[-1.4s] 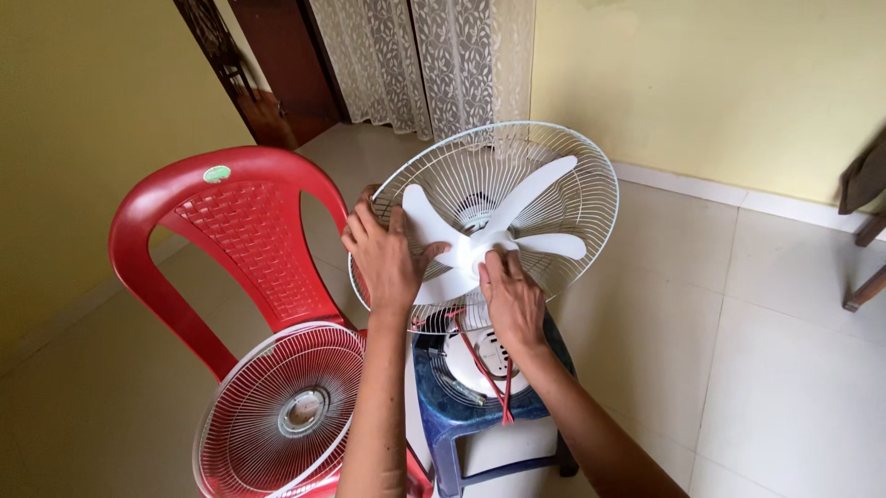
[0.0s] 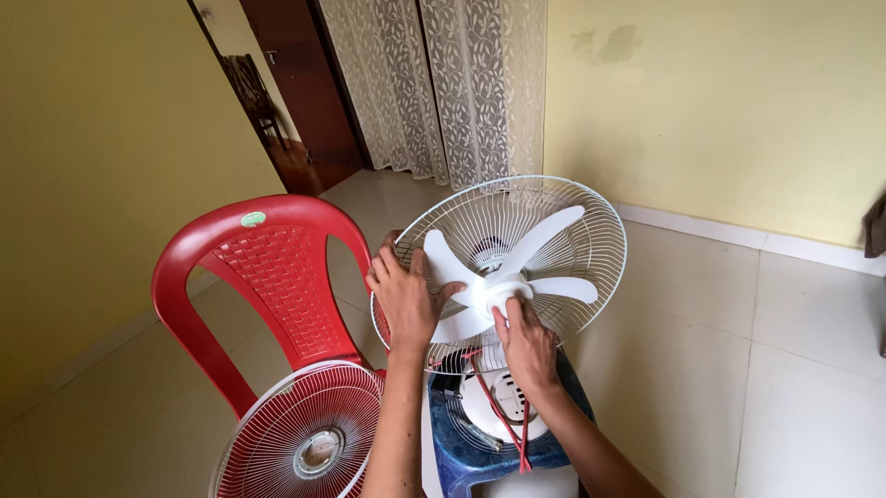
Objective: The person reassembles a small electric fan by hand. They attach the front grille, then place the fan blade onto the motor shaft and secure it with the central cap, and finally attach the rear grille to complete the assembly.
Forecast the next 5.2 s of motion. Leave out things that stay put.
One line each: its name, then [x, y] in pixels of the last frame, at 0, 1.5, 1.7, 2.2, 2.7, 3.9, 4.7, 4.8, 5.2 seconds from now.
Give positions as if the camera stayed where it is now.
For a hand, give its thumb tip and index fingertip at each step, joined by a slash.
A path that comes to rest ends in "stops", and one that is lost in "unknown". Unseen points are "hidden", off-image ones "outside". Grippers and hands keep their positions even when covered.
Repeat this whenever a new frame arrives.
left hand: [466, 284]/[418, 251] [464, 283]/[418, 251] [465, 280]/[417, 250] [463, 282]/[416, 251] [461, 284]/[416, 247] [463, 283]/[414, 245] [369, 314]/[357, 283] [364, 305]/[356, 271] [427, 280]/[415, 280]
right hand: [496, 309]/[511, 306] [497, 315]/[505, 313] [514, 323]/[501, 312] [499, 319]/[502, 305] [598, 230]/[605, 198] [488, 318]/[493, 312] [614, 247]/[614, 234] [616, 245]/[614, 233] [503, 315]/[520, 297]

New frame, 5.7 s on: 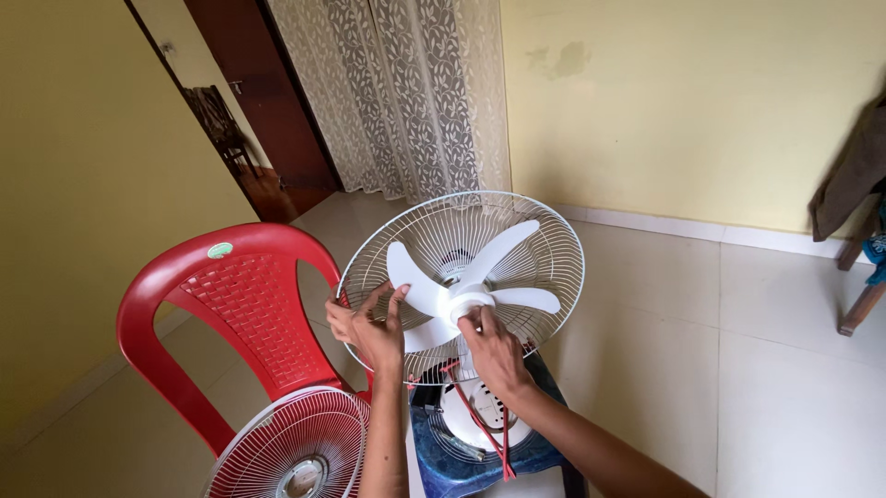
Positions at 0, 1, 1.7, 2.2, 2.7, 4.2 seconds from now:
left hand: [409, 292]/[389, 290] [347, 342]/[339, 327] [349, 344]/[341, 329] [377, 355]/[331, 337] [464, 381]/[425, 341] outside
right hand: [479, 331]/[471, 318] [583, 260]/[583, 266] [584, 265]/[585, 271] [568, 296]/[589, 273] [511, 340]/[533, 301] [363, 489]/[352, 454]

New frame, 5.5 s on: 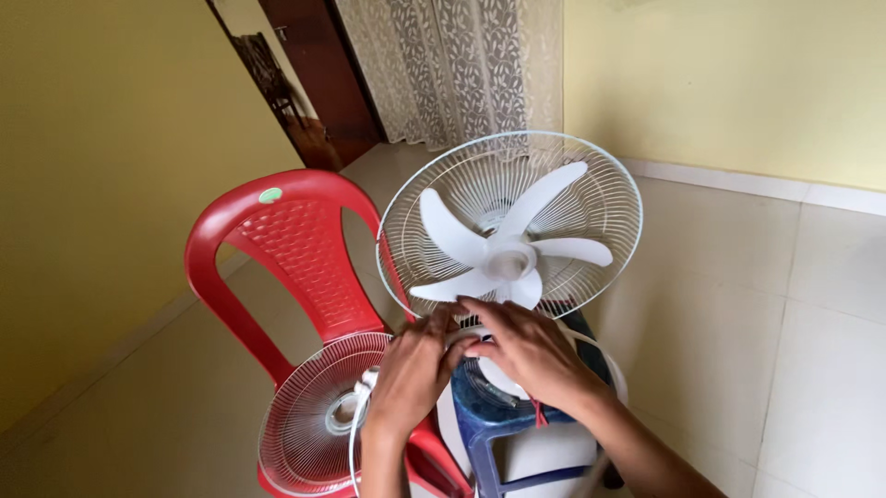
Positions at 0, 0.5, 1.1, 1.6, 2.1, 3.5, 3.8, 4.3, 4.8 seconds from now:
white plastic grille rim ring: [490, 423] [516, 366] [499, 374] [507, 255] [508, 247] [500, 247] [498, 244] [502, 240] [511, 239]
left hand: [469, 345]/[457, 314] [431, 341]/[435, 317] [496, 358]/[485, 313] [371, 262]/[366, 247] [379, 230]/[378, 211] [445, 167]/[456, 141] [440, 173]/[453, 144] [434, 174]/[449, 147] [376, 229]/[377, 216]
right hand: [467, 353]/[461, 300] [564, 293]/[549, 280] [585, 297]/[555, 271] [603, 177]/[576, 161] [590, 150]/[567, 133] [518, 155]/[512, 131] [511, 145]/[503, 136] stops

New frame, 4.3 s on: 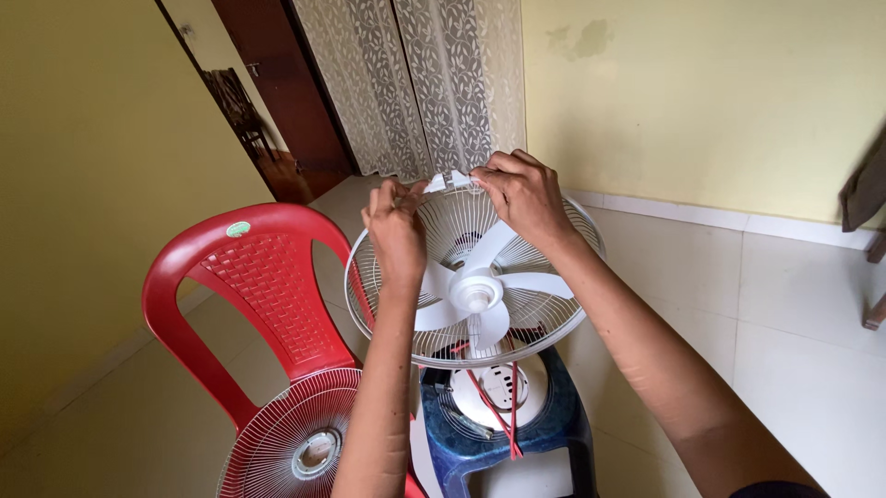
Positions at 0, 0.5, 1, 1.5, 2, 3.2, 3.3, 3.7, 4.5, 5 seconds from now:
white plastic grille rim ring: [473, 271] [482, 269] [477, 264] [478, 263] [475, 266] [471, 263] [471, 262] [471, 264] [476, 263] [485, 256]
left hand: [408, 207]/[422, 181] [351, 261]/[352, 248] [426, 358]/[424, 355] [442, 356]/[442, 357] [440, 358]/[439, 359] [434, 357]/[436, 357] [434, 357]/[435, 358] [434, 360]/[432, 357] [419, 363]/[406, 370] [451, 343]/[402, 333]
right hand: [479, 180]/[475, 173] [481, 179]/[477, 170] [487, 177]/[478, 167] [484, 177]/[477, 162] [585, 308]/[585, 293] [573, 307]/[574, 303] [573, 307]/[575, 303] [574, 307]/[577, 303] [584, 303]/[613, 291] [545, 315]/[569, 301]

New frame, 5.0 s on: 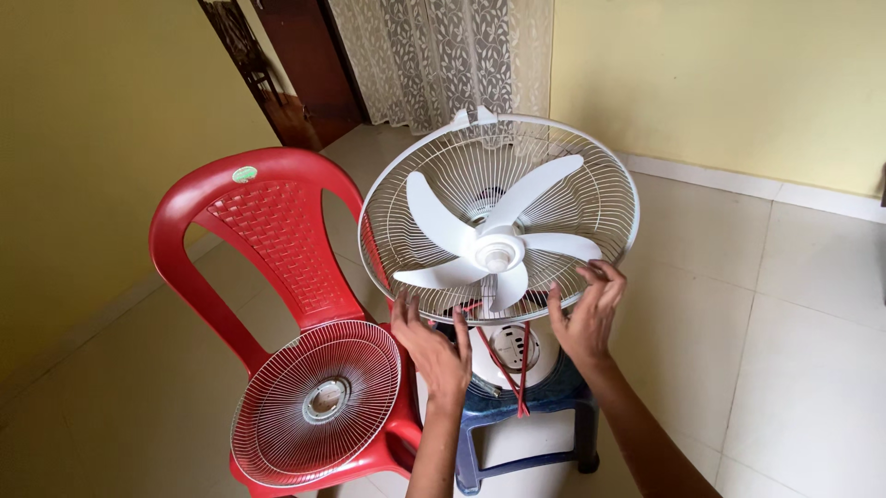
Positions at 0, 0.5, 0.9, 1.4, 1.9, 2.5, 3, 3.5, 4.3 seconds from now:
white wire front grille with logo badge: [324, 400] [324, 400] [324, 400] [326, 401] [269, 339] [499, 235] [509, 248] [502, 253] [503, 252]
left hand: [458, 307]/[407, 295] [438, 332]/[394, 313] [379, 385]/[339, 368] [326, 428]/[285, 427] [276, 432]/[253, 434] [421, 340]/[419, 326] [404, 338]/[422, 311] [420, 330]/[429, 312] [426, 328]/[424, 312]
right hand: [556, 283]/[583, 269] [483, 345]/[492, 322] [407, 434]/[398, 418] [389, 444]/[381, 437] [391, 350]/[382, 335] [659, 213]/[667, 216] [636, 221]/[641, 215] [623, 220]/[629, 211] [619, 219]/[628, 203]

